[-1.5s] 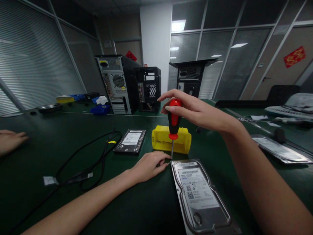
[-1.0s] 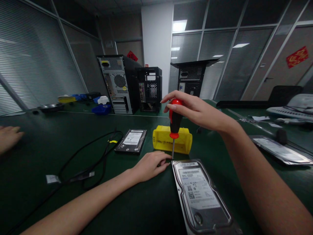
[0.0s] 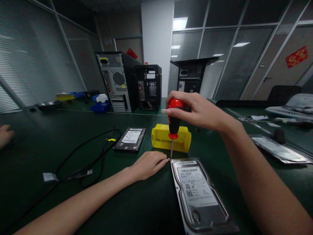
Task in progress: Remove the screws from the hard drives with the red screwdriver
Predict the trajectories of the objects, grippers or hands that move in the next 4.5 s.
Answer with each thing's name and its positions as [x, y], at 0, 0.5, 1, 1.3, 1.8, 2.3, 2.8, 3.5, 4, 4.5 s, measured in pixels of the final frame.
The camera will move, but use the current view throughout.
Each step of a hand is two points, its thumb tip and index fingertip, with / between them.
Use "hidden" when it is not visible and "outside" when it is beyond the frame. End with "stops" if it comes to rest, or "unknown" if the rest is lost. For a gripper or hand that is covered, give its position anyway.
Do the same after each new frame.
left hand: [169, 161]/[163, 167] [169, 161]/[163, 167] [167, 160]/[167, 162] [167, 160]/[167, 162] [168, 162]/[168, 161] [168, 163]/[169, 163] [168, 162]/[173, 159] stops
right hand: [165, 113]/[168, 111] [168, 106]/[160, 106] [166, 108]/[168, 107] [171, 100]/[166, 107] [170, 104]/[168, 106] [170, 101]/[160, 100] [168, 104]/[170, 104] [169, 102]/[169, 107] [168, 103]/[161, 101] [176, 102]/[170, 100]

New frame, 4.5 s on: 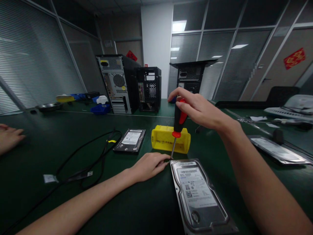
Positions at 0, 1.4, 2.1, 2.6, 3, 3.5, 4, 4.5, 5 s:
left hand: [167, 164]/[172, 160] [167, 164]/[172, 160] [160, 154]/[159, 142] [163, 153]/[163, 141] [164, 153]/[162, 141] [163, 152]/[164, 143] [161, 152]/[160, 144] [160, 150]/[161, 149] [161, 149]/[160, 150]
right hand: [175, 104]/[169, 102] [169, 107]/[168, 108] [168, 102]/[169, 110] [164, 109]/[174, 112] [166, 112]/[171, 109] [169, 112]/[173, 110] [170, 112]/[174, 110] [170, 111]/[173, 109] [167, 113]/[177, 111]

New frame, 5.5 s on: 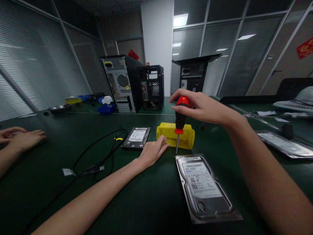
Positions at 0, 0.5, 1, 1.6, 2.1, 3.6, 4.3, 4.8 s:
red and black screwdriver: [180, 124] [184, 125] [184, 125] [194, 120] [199, 125] [192, 134] [192, 138] [191, 138]
left hand: [168, 145]/[166, 144] [168, 150]/[167, 148] [167, 146]/[169, 145] [172, 168]/[177, 167] [185, 180]/[180, 179] [187, 187]/[181, 182] stops
right hand: [174, 110]/[171, 104] [181, 108]/[176, 107] [179, 111]/[179, 111] [192, 109]/[185, 100] [205, 105]/[194, 97] [194, 118]/[182, 110] [191, 124]/[182, 117] [190, 126]/[180, 118]

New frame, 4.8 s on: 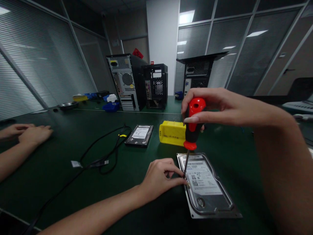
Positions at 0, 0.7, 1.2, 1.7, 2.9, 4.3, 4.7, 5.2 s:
left hand: [189, 183]/[184, 178] [189, 183]/[184, 177] [189, 182]/[185, 177] [191, 183]/[188, 176] [182, 177]/[182, 176] [183, 177]/[180, 181] stops

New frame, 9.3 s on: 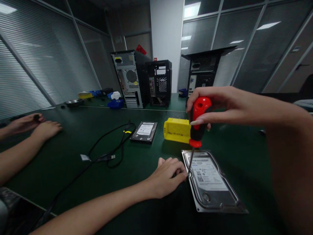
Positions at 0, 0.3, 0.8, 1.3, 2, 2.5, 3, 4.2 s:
left hand: [187, 174]/[185, 180] [187, 174]/[185, 180] [187, 174]/[185, 180] [187, 174]/[184, 180] [187, 174]/[184, 180] [185, 171]/[183, 180] [186, 172]/[184, 179] [191, 177]/[188, 170]
right hand: [195, 123]/[188, 114] [196, 123]/[187, 114] [197, 123]/[188, 114] [196, 123]/[187, 114] [197, 132]/[193, 115] [203, 118]/[186, 117] [200, 111]/[186, 120] [200, 114]/[189, 118]

